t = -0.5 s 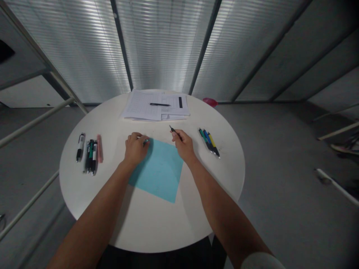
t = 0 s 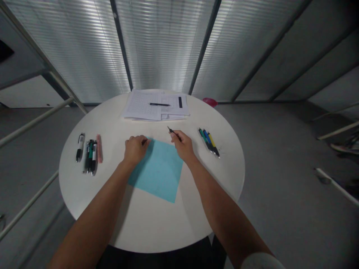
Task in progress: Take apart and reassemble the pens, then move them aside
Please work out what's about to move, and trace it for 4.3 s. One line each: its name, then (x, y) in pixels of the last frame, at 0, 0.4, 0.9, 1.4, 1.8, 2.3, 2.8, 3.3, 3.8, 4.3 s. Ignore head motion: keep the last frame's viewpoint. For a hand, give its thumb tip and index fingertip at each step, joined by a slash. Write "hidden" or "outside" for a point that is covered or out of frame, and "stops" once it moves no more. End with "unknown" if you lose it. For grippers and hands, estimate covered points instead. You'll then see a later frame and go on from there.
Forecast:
black ballpoint pen: (176, 135) (173, 136) (170, 141) (169, 142) stops
small silver pen tip: (148, 140) (153, 139) (155, 137) (156, 138) hidden hidden hidden hidden hidden hidden
left hand: (150, 140)/(148, 143) (155, 140)/(155, 137) (156, 138)/(157, 136) (155, 137)/(156, 136) (159, 141)/(159, 139) (159, 142)/(158, 142) (160, 142)/(158, 143) (161, 143)/(158, 146) (162, 146)/(161, 143) (160, 142)/(159, 140)
right hand: (172, 134)/(169, 135) (170, 136)/(168, 129) (166, 141)/(159, 136) (165, 142)/(158, 137) (164, 144)/(158, 139) (163, 145)/(158, 139) (163, 145)/(158, 140) (163, 145)/(159, 142) (163, 147)/(163, 146) (164, 146)/(164, 145)

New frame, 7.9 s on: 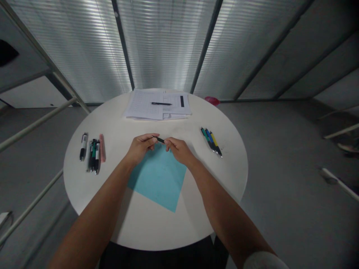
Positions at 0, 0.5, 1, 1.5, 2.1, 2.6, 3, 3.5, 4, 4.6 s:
black ballpoint pen: (166, 143) (167, 143) (167, 143) (166, 145) (165, 143) (176, 133) (183, 137) stops
left hand: (157, 140)/(159, 136) (158, 141)/(160, 136) (157, 139)/(159, 136) (156, 138)/(158, 136) (152, 135)/(154, 134) (161, 142)/(161, 138) (150, 144)/(155, 141) stops
right hand: (166, 142)/(165, 148) (164, 144)/(165, 145) (165, 142)/(165, 147) (164, 143)/(162, 145) (166, 140)/(165, 141) (189, 125)/(176, 130) (198, 124)/(190, 135) (202, 123)/(190, 135) (194, 124)/(192, 136) (170, 137)/(172, 136)

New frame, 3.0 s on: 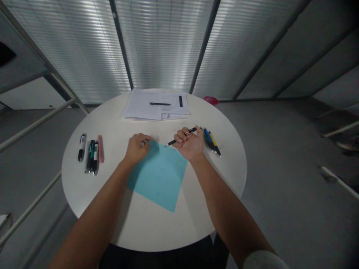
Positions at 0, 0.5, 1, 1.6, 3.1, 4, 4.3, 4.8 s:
black ballpoint pen: (181, 137) (181, 138) (181, 139) (180, 138) (184, 140) (174, 139) (178, 137) (186, 135)
right hand: (196, 124)/(189, 135) (201, 122)/(189, 135) (192, 124)/(190, 136) (168, 137)/(171, 137) (174, 143)/(170, 141) (170, 137)/(173, 126) (175, 136)/(176, 129) (188, 135)/(188, 127)

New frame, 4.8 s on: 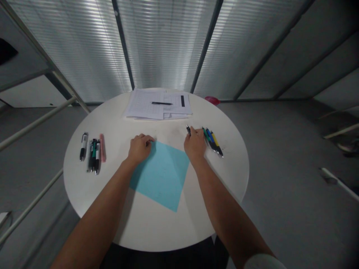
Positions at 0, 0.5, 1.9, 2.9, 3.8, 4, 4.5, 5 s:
black ballpoint pen: (190, 134) (199, 134) (210, 146) stops
pink pen: (103, 148) (103, 148) (103, 148) (104, 148) (115, 136) (116, 137) (116, 134) (131, 134)
left hand: (149, 144)/(154, 142) (149, 144)/(154, 141) (149, 144)/(154, 142) (131, 138)/(124, 135) (130, 137)/(126, 136) (128, 139)/(127, 136) (124, 140)/(125, 132) (133, 135)/(137, 132)
right hand: (190, 135)/(191, 127) (201, 136)/(198, 130) (194, 135)/(191, 131) (180, 140)/(177, 139) stops

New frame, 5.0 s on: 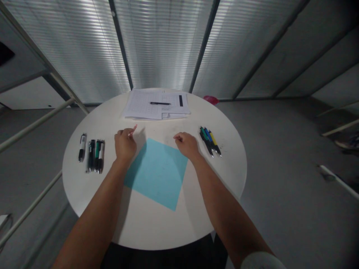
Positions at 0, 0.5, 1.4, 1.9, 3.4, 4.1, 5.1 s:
pink pen: (129, 134) (159, 142) (162, 133) stops
left hand: (131, 136)/(135, 132) (161, 145)/(164, 143) (148, 133)/(148, 134) stops
right hand: (178, 140)/(174, 138) (167, 139)/(165, 140) (177, 130)/(176, 132) stops

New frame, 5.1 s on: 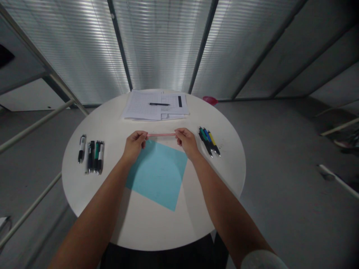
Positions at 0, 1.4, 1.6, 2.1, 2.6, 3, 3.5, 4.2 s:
left hand: (147, 134)/(147, 136) (148, 135)/(147, 136) (147, 135)/(147, 141) (146, 136)/(145, 143) stops

